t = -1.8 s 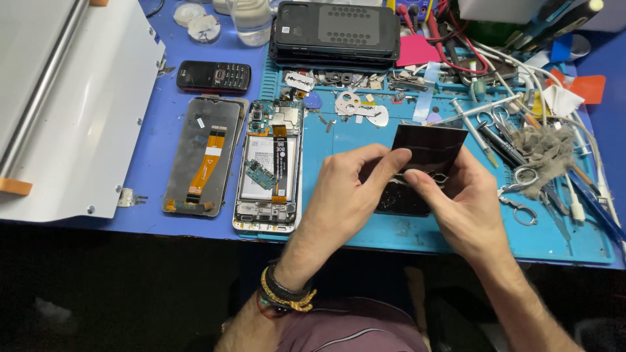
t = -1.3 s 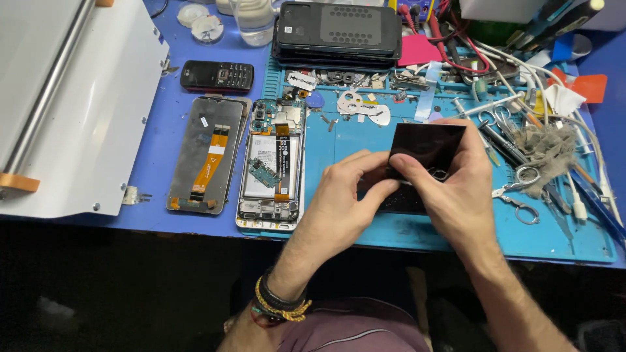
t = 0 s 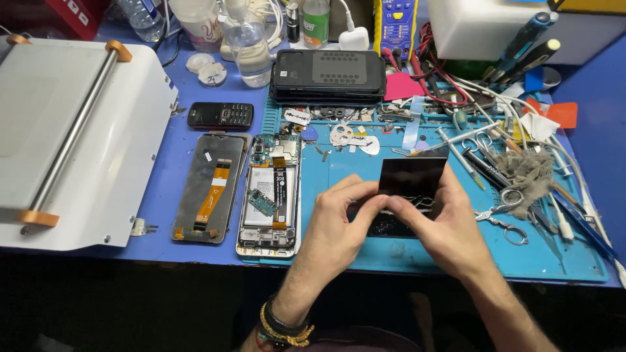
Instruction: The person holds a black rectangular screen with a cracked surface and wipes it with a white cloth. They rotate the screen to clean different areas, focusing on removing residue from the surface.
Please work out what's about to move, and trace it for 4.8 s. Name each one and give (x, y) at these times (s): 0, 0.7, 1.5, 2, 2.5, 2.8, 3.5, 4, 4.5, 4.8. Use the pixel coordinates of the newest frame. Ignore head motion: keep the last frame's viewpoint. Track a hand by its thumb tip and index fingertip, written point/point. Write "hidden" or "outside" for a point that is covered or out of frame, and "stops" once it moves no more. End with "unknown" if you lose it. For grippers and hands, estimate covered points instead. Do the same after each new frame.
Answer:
left hand: (384, 201)/(390, 192) (384, 203)/(392, 188) (380, 206)/(387, 183) (395, 186)/(386, 192) (395, 213)/(394, 190) (403, 186)/(396, 190) (407, 193)/(398, 191) (408, 218)/(394, 194) (412, 208)/(403, 182) (421, 213)/(409, 187)
right hand: (394, 204)/(402, 168) (396, 211)/(403, 170) (394, 205)/(399, 169) (399, 212)/(403, 169) (406, 194)/(412, 174) (406, 214)/(411, 185) (411, 211)/(407, 186) (423, 199)/(423, 203) (427, 218)/(422, 201) (429, 207)/(426, 204)

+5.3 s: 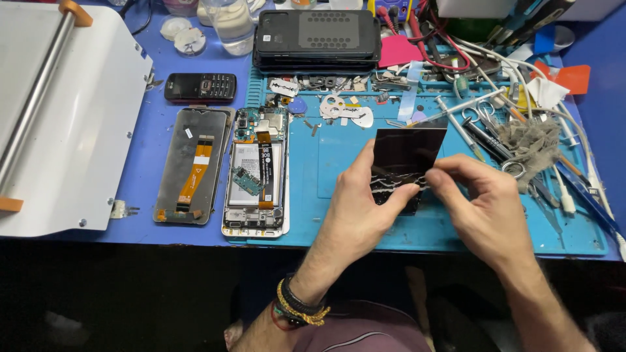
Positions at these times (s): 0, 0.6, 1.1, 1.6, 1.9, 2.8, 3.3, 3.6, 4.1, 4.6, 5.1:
left hand: (412, 189)/(401, 147) (419, 176)/(409, 144) (424, 182)/(408, 155) (408, 190)/(401, 150) (407, 174)/(400, 153) (394, 175)/(392, 163) (396, 196)/(387, 172) (384, 170)/(378, 171) (379, 188)/(385, 157) (373, 177)/(373, 166) (382, 182)/(380, 164)
right hand: (430, 180)/(427, 175) (424, 199)/(420, 174) (427, 186)/(423, 183) (427, 176)/(426, 179) (422, 190)/(418, 180) (415, 194)/(410, 179) (400, 172)/(399, 150) (397, 188)/(396, 164) (389, 174)/(397, 146) (399, 188)/(404, 146) (465, 172)/(452, 184)

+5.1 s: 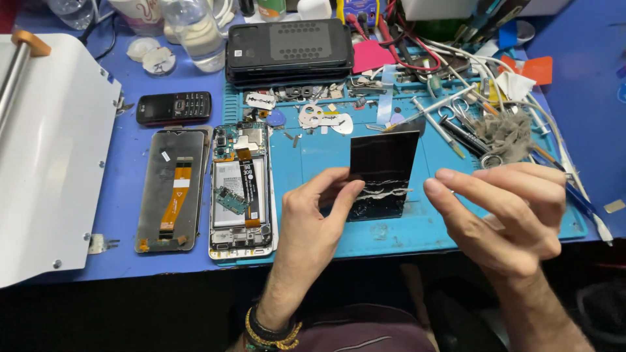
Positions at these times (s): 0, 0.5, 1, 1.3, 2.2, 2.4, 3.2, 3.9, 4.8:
left hand: (360, 190)/(356, 173) (362, 189)/(358, 174) (362, 190)/(358, 174) (359, 190)/(355, 174) (342, 177)/(351, 175) (346, 181)/(347, 170) (353, 186)/(355, 180) (353, 185)/(354, 182) (360, 198)/(359, 184)
right hand: (439, 174)/(427, 188) (431, 195)/(427, 210) (471, 203)/(490, 193) (489, 190)/(488, 177) (366, 185)/(381, 143) (368, 193)/(374, 153) (365, 202)/(378, 156) (367, 202)/(375, 156) (378, 188)/(377, 155)

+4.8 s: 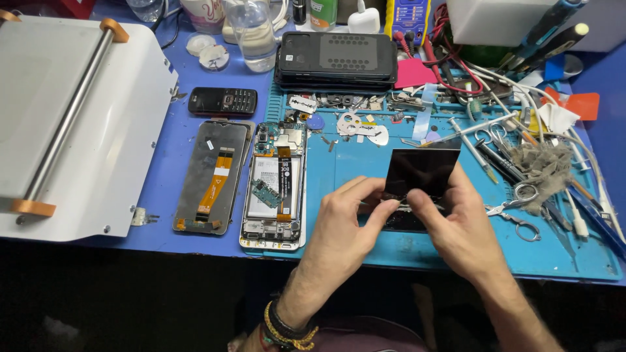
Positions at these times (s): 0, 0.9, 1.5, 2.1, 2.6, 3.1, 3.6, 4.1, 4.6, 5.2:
left hand: (394, 207)/(394, 193) (397, 214)/(392, 192) (406, 209)/(405, 192) (418, 203)/(412, 186) (429, 201)/(419, 180) (421, 215)/(413, 176) (422, 208)/(410, 171) (429, 192)/(420, 168) (426, 209)/(411, 172) (416, 210)/(408, 178)
right hand: (410, 201)/(411, 169) (413, 194)/(410, 177) (422, 201)/(421, 186) (420, 219)/(414, 197) (433, 208)/(424, 199) (434, 202)/(432, 205) (433, 213)/(431, 205) (436, 215)/(434, 203) (431, 203)/(435, 199) (432, 199)/(436, 191)

